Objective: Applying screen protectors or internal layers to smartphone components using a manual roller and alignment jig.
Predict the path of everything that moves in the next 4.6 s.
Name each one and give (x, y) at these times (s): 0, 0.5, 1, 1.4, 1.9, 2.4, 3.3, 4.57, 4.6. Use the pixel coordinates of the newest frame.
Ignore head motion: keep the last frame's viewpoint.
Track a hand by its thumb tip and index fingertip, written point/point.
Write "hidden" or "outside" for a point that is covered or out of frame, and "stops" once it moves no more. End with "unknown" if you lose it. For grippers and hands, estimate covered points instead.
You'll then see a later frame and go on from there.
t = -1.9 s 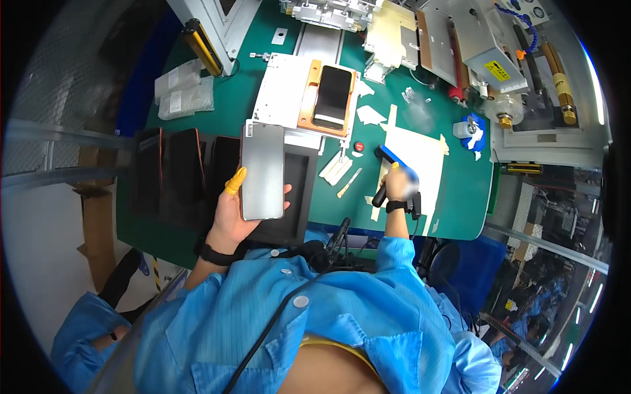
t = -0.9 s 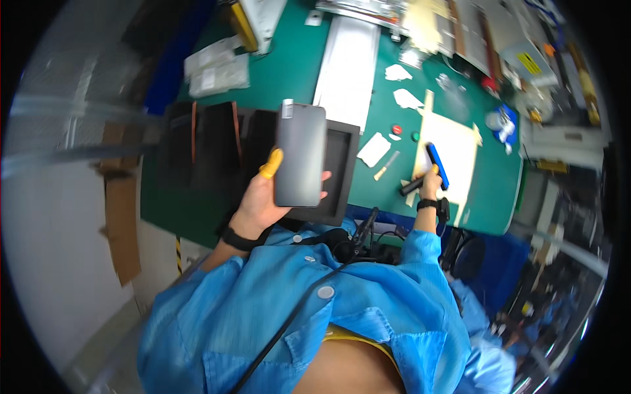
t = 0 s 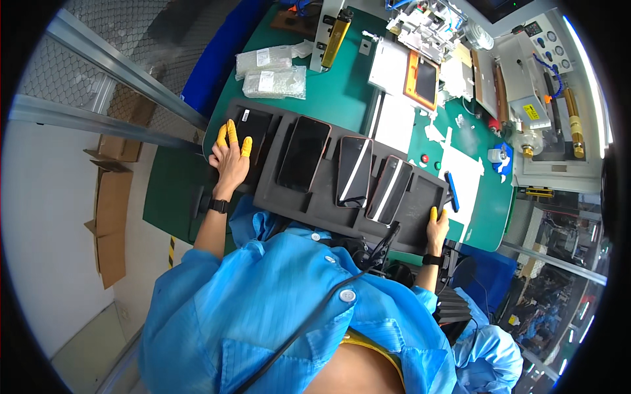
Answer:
blue hand roller: (452, 193) (452, 193) (452, 193) (452, 193) (452, 193) (443, 195) (438, 98) (452, 188) (450, 188)
black foam tray: (350, 187) (308, 166) (325, 169) stops
black smartphone with orange rim: (426, 81) (426, 81) (426, 81) (399, 104) (377, 153) (384, 151) (376, 168) (393, 181) (394, 183)
black smartphone with orange rim: (388, 190) (327, 162) (406, 167) (447, 141) (422, 113) stops
black smartphone with orange rim: (354, 171) (287, 140) (302, 136) stops
black smartphone with orange rim: (304, 154) (242, 124) (257, 121) stops
left hand: (248, 141)/(232, 125) (203, 157)/(204, 139) (398, 109)/(391, 105) (405, 108)/(398, 108) (358, 157)/(365, 152) (373, 159)/(375, 152) (360, 176)/(358, 163) (359, 203)/(355, 174) (360, 206)/(357, 174)
right hand: (433, 208)/(441, 209) (367, 177)/(371, 172) (400, 178)/(405, 172) (440, 147)/(445, 143) (412, 130)/(425, 121) (439, 195)/(434, 201) (436, 90)/(430, 106) (448, 186)/(443, 193) (449, 184)/(444, 191)

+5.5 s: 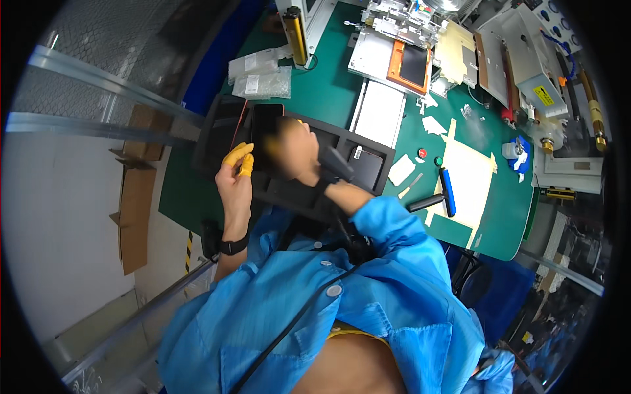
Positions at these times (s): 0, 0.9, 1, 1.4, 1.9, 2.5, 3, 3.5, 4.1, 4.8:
blue hand roller: (443, 195) (443, 195) (443, 195) (443, 195) (442, 193) (412, 128) (415, 115) (447, 177) (460, 193) (439, 197)
black smartphone with orange rim: (413, 65) (398, 99) (392, 95) (340, 110) (323, 122) (319, 143) (331, 151) (360, 149) (373, 153) (316, 166)
black smartphone with orange rim: (266, 128) (420, 128) (417, 124) (404, 104) stops
left hand: (249, 160)/(248, 147) (392, 105)/(380, 97) (389, 102)/(378, 97) (321, 119)/(330, 112) (310, 129)/(310, 117) (311, 156)/(309, 136) (312, 157)/(317, 145) (328, 139)/(348, 140) (332, 141)/(355, 140) (298, 166)/(287, 145)
right hand: (271, 144)/(287, 133) (420, 133)/(435, 129) (417, 127)/(432, 124) (408, 114)/(420, 112) (441, 190)/(437, 193) (412, 130)/(411, 136) (411, 118)/(411, 127) (445, 175)/(444, 184) (455, 191)/(452, 196) (421, 194)/(431, 199)

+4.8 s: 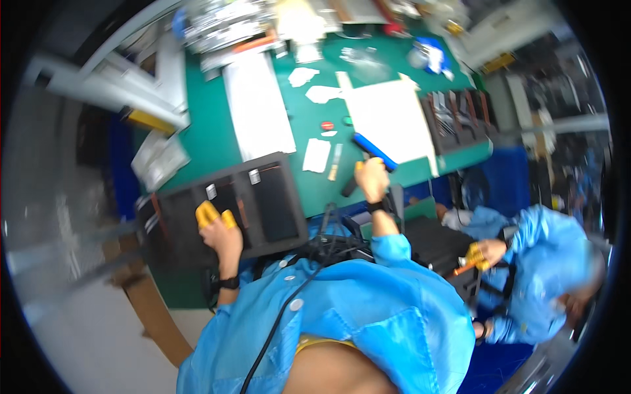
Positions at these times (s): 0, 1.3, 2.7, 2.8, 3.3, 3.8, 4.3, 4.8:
blue hand roller: (373, 156) (367, 157) (376, 156) (377, 154) (281, 72) (277, 67) (370, 131) (382, 144)
black smartphone with orange rim: (278, 94) (278, 94) (217, 156) (218, 157) (221, 157) (223, 157) (228, 152) (240, 154)
black smartphone with orange rim: hidden (265, 125) (277, 96) stops
left hand: (226, 213)/(207, 202) (218, 151)/(216, 146) (220, 162)/(216, 149) (220, 162)/(216, 150) (223, 162)/(218, 150) (213, 162)/(222, 150) (202, 162)/(220, 143) (208, 164)/(228, 148)
right hand: (358, 161)/(371, 159) (296, 129)/(296, 110) (372, 158)/(375, 170) (373, 149)/(371, 159) (289, 76)/(294, 89) (283, 70)/(288, 84) (369, 128)/(371, 139) (380, 142)/(385, 148)

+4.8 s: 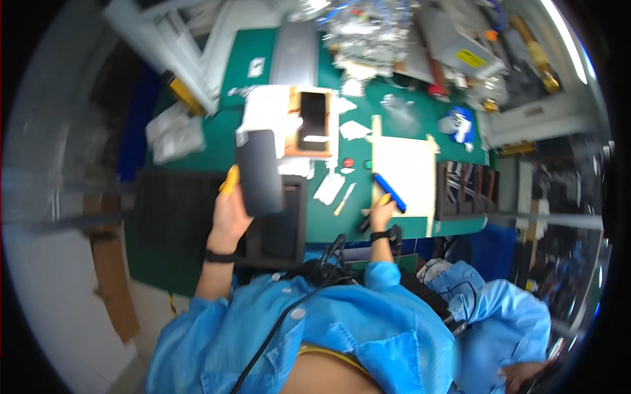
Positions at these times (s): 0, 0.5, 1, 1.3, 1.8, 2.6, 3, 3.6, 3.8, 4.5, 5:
black foam tray: (466, 189) (466, 189) (466, 189) (471, 190) (406, 207) (307, 196) (208, 222) (209, 230) stops
black smartphone with orange rim: (259, 172) (180, 221) (208, 217) hidden hidden hidden hidden hidden hidden hidden hidden
black smartphone with orange rim: (313, 121) (313, 121) (313, 121) (313, 121) (313, 121) (313, 121) (313, 121) (313, 121) (313, 121) (292, 122) (246, 211)
black smartphone with orange rim: hidden hidden (497, 191) (499, 190) (479, 187) (404, 176) (262, 212) (269, 212) (265, 215) (340, 153) (297, 127)
black smartphone with orange rim: hidden hidden (484, 185) (486, 185) (428, 194) (352, 172) (215, 208) (210, 203) stops
left hand: (224, 172)/(248, 161) (172, 211)/(160, 207) (209, 203)/(192, 186) (310, 196)/(313, 184) (333, 213)/(331, 195) (188, 207)/(187, 182) (123, 218)/(127, 202) (139, 193)/(131, 175) (243, 157)/(246, 143) (290, 122)/(288, 120) (231, 215)/(234, 192)
right hand: (385, 191)/(387, 197) (377, 186)/(375, 194) (424, 186)/(429, 188) (429, 188)/(432, 187) (429, 188)/(430, 191) (423, 171)/(419, 167) (291, 217)/(306, 209) (271, 230)/(294, 218) (269, 233)/(292, 220) (342, 150)/(354, 141) (345, 150)/(352, 147)

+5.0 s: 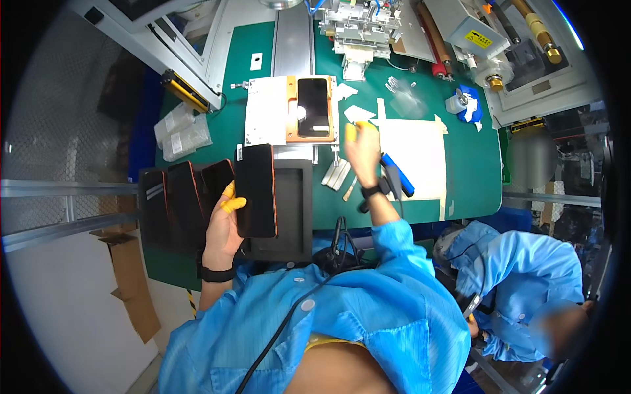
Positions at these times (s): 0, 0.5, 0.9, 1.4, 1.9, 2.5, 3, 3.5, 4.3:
blue hand roller: (398, 175) (403, 166) (332, 84) (328, 81) (399, 153) (401, 170) (396, 180) stops
black smartphone with orange rim: (255, 191) (252, 197) (243, 204) (246, 202) (262, 200) (292, 202) (298, 218) (298, 229) (298, 241)
left hand: (241, 196)/(243, 175) (241, 196)/(248, 180) (233, 208)/(235, 187) (238, 207)/(237, 184) (251, 196)/(256, 182) (275, 194)/(282, 178) (282, 199)/(290, 182) (287, 212)/(295, 194) (288, 222)/(295, 204)
right hand: (350, 131)/(358, 128) (398, 159)/(396, 165) (325, 90)/(329, 103) (323, 79)/(326, 97) (392, 152)/(392, 162) (397, 167)/(397, 176) (368, 171)/(367, 155) (334, 191)/(329, 175) (346, 203)/(341, 185)

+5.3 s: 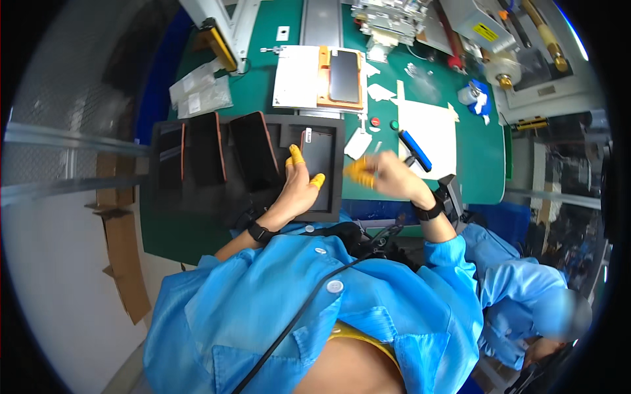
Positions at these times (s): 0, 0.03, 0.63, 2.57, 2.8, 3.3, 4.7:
blue hand roller: (415, 152) (415, 152) (415, 152) (417, 146) (383, 73) (359, 72) (419, 149)
black smartphone with orange rim: (344, 76) (344, 76) (344, 76) (253, 114) (255, 121) (251, 141) (263, 131)
black smartphone with orange rim: (254, 151) (254, 151) (256, 150) (340, 78) (340, 78) (340, 78) hidden
left hand: (313, 172)/(298, 148) (314, 173)/(296, 146) (272, 70)/(275, 59) (239, 130)/(251, 117) (240, 136)/(252, 117) (238, 152)/(248, 134) (233, 141)/(254, 129)
right hand: (357, 186)/(348, 181) (351, 165)/(343, 158) (264, 158)/(271, 143) (413, 141)/(411, 149) (382, 72)/(379, 82) (356, 73)/(359, 85) (413, 145)/(413, 154)

